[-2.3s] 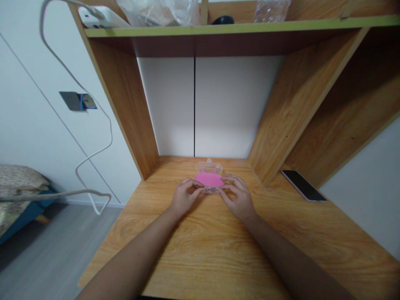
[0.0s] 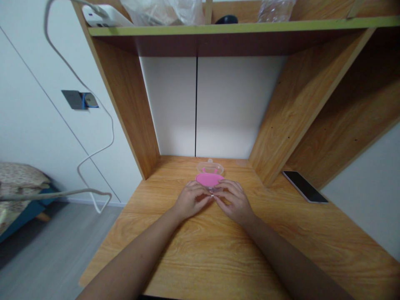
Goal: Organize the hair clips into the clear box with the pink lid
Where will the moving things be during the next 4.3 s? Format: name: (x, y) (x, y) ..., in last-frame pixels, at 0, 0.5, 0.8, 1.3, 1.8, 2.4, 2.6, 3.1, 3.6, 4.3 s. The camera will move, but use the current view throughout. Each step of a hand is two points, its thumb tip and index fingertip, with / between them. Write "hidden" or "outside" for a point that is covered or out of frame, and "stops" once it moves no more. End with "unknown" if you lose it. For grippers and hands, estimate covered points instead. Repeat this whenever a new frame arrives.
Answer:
small black hair clip: hidden (195, 194) (195, 194) (195, 194) (195, 194) (194, 193) (195, 192) (210, 192) (211, 195) (212, 195)
small pale pink hair clip: (211, 195) (200, 181) (200, 180) (202, 180) (200, 178) (200, 178) (200, 178) hidden hidden hidden
left hand: (211, 198)/(212, 197) (198, 183)/(198, 182) (195, 184)/(198, 181) (195, 187)/(202, 180) (190, 186)/(198, 178) (194, 195)/(194, 194) (195, 194)/(195, 193) (207, 196)/(210, 193) (209, 199)/(214, 196) (209, 199)/(213, 195)
right hand: (217, 197)/(213, 194) (218, 193)/(215, 188) (219, 194)/(215, 188) (218, 194)/(215, 188) (219, 194)/(215, 188) (220, 193)/(215, 186) (220, 193)/(215, 187) (217, 196)/(214, 192) (216, 198)/(212, 194) (217, 198)/(215, 197)

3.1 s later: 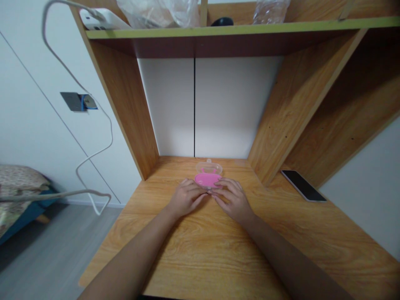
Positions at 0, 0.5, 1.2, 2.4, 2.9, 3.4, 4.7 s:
small black hair clip: (208, 192) (210, 195) (211, 195) (216, 189) (213, 190) (210, 193) (210, 196)
right hand: (215, 195)/(212, 192) (215, 197)/(211, 194) (216, 198)/(214, 197) (221, 189)/(220, 189) (220, 192)/(217, 191) (216, 195)/(213, 193) (214, 198)/(213, 198)

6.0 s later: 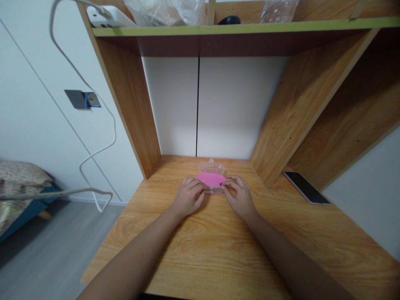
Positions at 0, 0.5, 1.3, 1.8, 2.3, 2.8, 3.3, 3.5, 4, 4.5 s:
small pink hair clip: hidden hidden hidden hidden (184, 198) (192, 196) (205, 198) (209, 194) (211, 195) (214, 192)
left hand: (204, 192)/(208, 190) (201, 188)/(204, 186) (199, 188)/(203, 186) (182, 189)/(183, 190) (179, 201)/(179, 201) (191, 198)/(193, 199) (205, 199)/(204, 200) (208, 195)/(207, 195) (209, 197)/(210, 197) (212, 193)/(212, 194)
right hand: (225, 187)/(222, 186) (225, 188)/(220, 185) (224, 189)/(219, 183) (223, 190)/(220, 181) (224, 189)/(221, 181) (224, 190)/(221, 181) (223, 191)/(218, 187) (217, 198)/(213, 195) (216, 198)/(213, 196) (219, 195)/(218, 194)

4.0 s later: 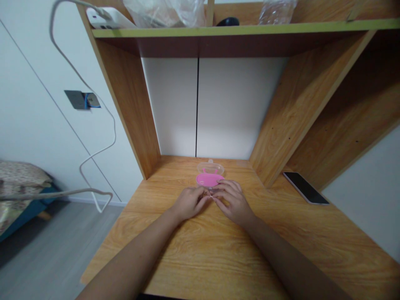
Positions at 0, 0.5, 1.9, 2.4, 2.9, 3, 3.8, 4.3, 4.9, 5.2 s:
small pink hair clip: (211, 195) (213, 192) (213, 193) (213, 195) (212, 195) (212, 195) (212, 195) (217, 186) (224, 181) (225, 181)
left hand: (208, 198)/(209, 197) (212, 194)/(211, 195) (212, 196)/(213, 194) (213, 197)/(213, 196) (212, 198)/(213, 196) (213, 198)/(213, 196) (212, 197)/(213, 196) (207, 191)/(210, 190) (203, 189)/(206, 186) (202, 188)/(205, 186)
right hand: (215, 198)/(213, 196) (218, 195)/(217, 194) (218, 194)/(215, 193) (216, 195)/(215, 194) (216, 197)/(214, 194) (217, 196)/(215, 194) (216, 198)/(213, 195) (220, 189)/(218, 187) (225, 181)/(225, 181) (225, 181)/(225, 182)

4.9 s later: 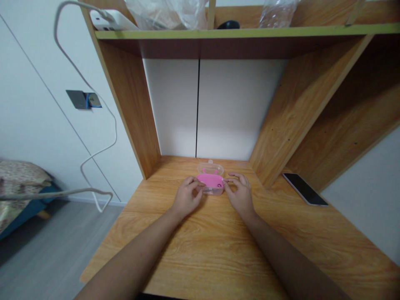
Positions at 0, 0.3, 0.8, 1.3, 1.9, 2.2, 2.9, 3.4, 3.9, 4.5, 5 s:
small pale hair clip: hidden hidden hidden hidden hidden (192, 193) (209, 194) (211, 196) (212, 192) (206, 190) (210, 191)
left hand: (203, 190)/(206, 187) (202, 188)/(205, 186) (198, 186)/(202, 184) (198, 186)/(202, 185) (187, 192)/(187, 192) (191, 196)/(191, 198) (209, 198)/(211, 197) (210, 199)/(212, 198) (208, 196)/(206, 194) (204, 190)/(203, 192) (204, 191)/(204, 191)
right hand: (225, 182)/(225, 181) (225, 182)/(225, 182) (225, 183)/(223, 181) (225, 183)/(221, 182) (228, 184)/(224, 181) (227, 185)/(224, 181) (218, 198)/(214, 194) (216, 198)/(213, 195) (221, 194)/(219, 194) (223, 191)/(221, 189) (221, 193)/(218, 192)

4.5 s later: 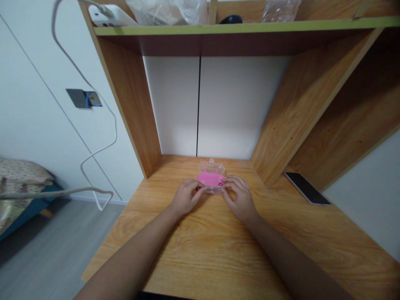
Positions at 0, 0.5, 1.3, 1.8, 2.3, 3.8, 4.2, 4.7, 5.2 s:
small pale hair clip: (208, 189) (212, 190) (212, 195) (212, 196) (212, 196) (215, 187) (213, 186) (214, 185) hidden
left hand: (205, 189)/(204, 191) (205, 190)/(205, 190) (210, 196)/(212, 196) (211, 198)/(213, 198) (210, 197)/(212, 197) (208, 195)/(216, 192) stops
right hand: (224, 190)/(222, 188) (222, 192)/(219, 191) (217, 196)/(214, 194) (216, 198)/(213, 194) (215, 198)/(213, 196) (219, 187)/(218, 185) (219, 189)/(215, 185) (220, 189)/(215, 186) (220, 189)/(219, 177)

